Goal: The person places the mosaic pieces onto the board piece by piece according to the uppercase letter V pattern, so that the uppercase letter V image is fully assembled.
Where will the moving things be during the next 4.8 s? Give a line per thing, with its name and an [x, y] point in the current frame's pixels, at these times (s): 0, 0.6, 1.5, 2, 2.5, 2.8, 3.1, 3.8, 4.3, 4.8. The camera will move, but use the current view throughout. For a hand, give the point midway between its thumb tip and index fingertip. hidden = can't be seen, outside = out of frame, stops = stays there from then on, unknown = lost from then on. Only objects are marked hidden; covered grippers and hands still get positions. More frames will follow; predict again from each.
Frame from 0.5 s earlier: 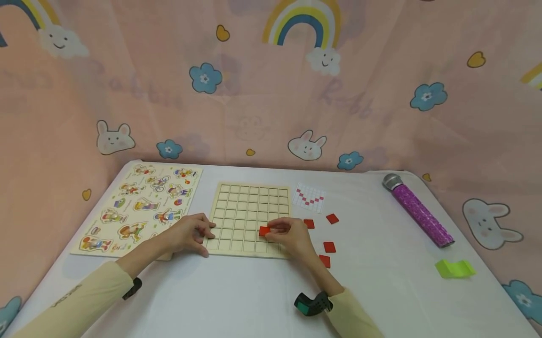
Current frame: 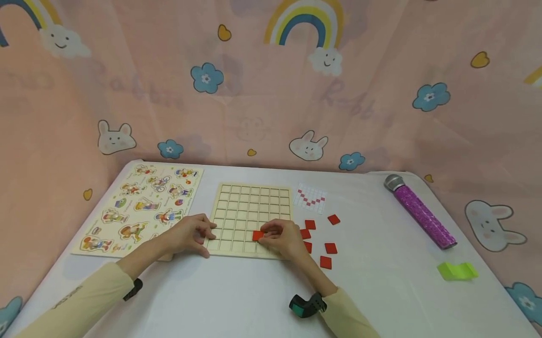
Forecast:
right hand: [268, 235] [263, 234] [297, 232] [344, 230] [346, 218] [344, 218] [342, 217] [348, 216] [347, 218] [339, 219]

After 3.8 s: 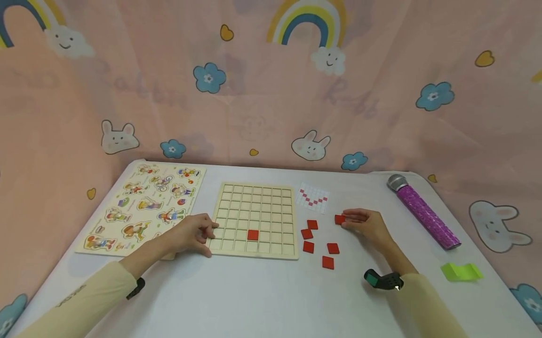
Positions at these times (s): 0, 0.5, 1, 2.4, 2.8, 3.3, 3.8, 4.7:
red square mosaic tile: [340, 220] [339, 221] [329, 223] [278, 220] [261, 221] [249, 225] [243, 224] [242, 224]
right hand: [350, 216] [349, 218] [341, 219] [288, 218] [272, 219] [258, 221] [255, 220] [313, 220]

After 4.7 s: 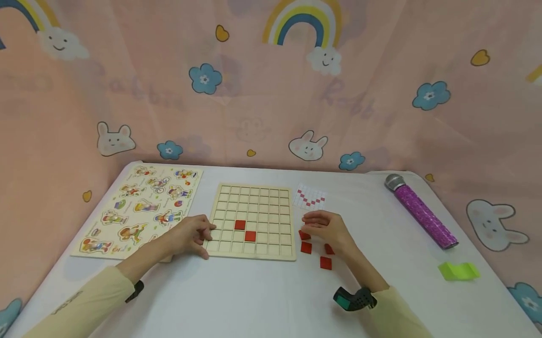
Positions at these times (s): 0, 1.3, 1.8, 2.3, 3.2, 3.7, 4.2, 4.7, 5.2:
red square mosaic tile: [329, 250] [331, 239] [323, 232] [304, 224] [267, 213] [251, 213] [239, 214] [233, 214] [230, 215]
right hand: [311, 221] [342, 235] [334, 228] [315, 219] [277, 211] [262, 210] [249, 210] [244, 211] [244, 211]

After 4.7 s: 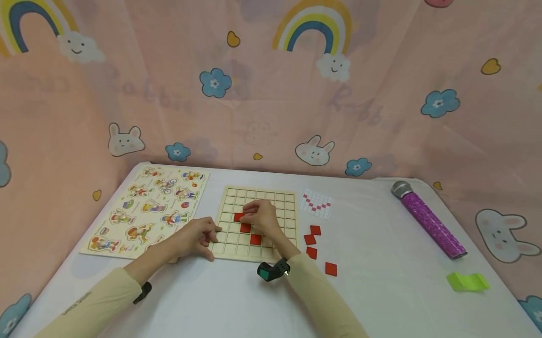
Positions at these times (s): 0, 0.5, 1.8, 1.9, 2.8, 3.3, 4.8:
red square mosaic tile: [331, 269] [331, 269] [331, 269] [331, 269] [331, 256] [321, 242] [295, 211]
right hand: [250, 213] [250, 214] [335, 250] [336, 259] [341, 253] [332, 237] [306, 208]

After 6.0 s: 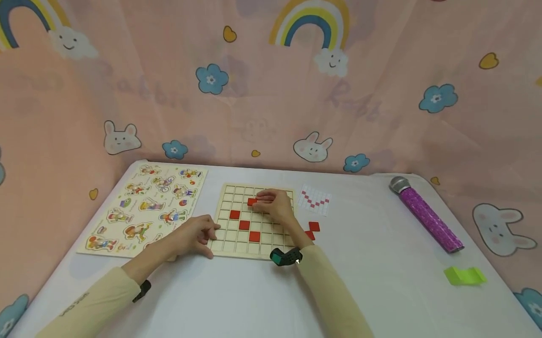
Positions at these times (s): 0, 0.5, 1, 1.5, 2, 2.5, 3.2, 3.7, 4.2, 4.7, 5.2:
red square mosaic tile: [252, 202] [244, 205] [244, 205] [238, 203] [233, 205] [230, 205] stops
right hand: [263, 200] [254, 203] [254, 202] [248, 202] [243, 202] [242, 202] [242, 202] [241, 202] [243, 202] [271, 206] [303, 215]

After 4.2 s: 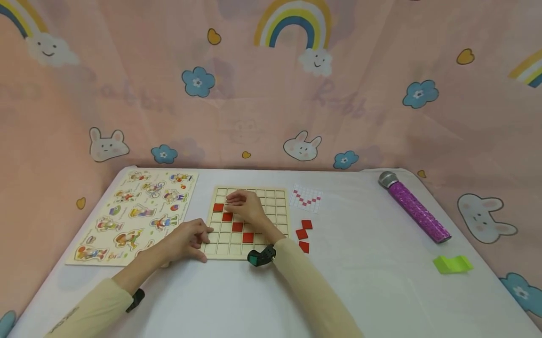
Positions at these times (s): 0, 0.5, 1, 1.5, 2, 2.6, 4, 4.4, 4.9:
red square mosaic tile: [307, 224] [307, 224] [307, 224] [307, 224] [307, 224] [312, 220] [280, 229] [270, 227] [267, 226]
right hand: [235, 203] [262, 206] [295, 214] [320, 219] [318, 223] [325, 218] [291, 227] [283, 225] [278, 224]

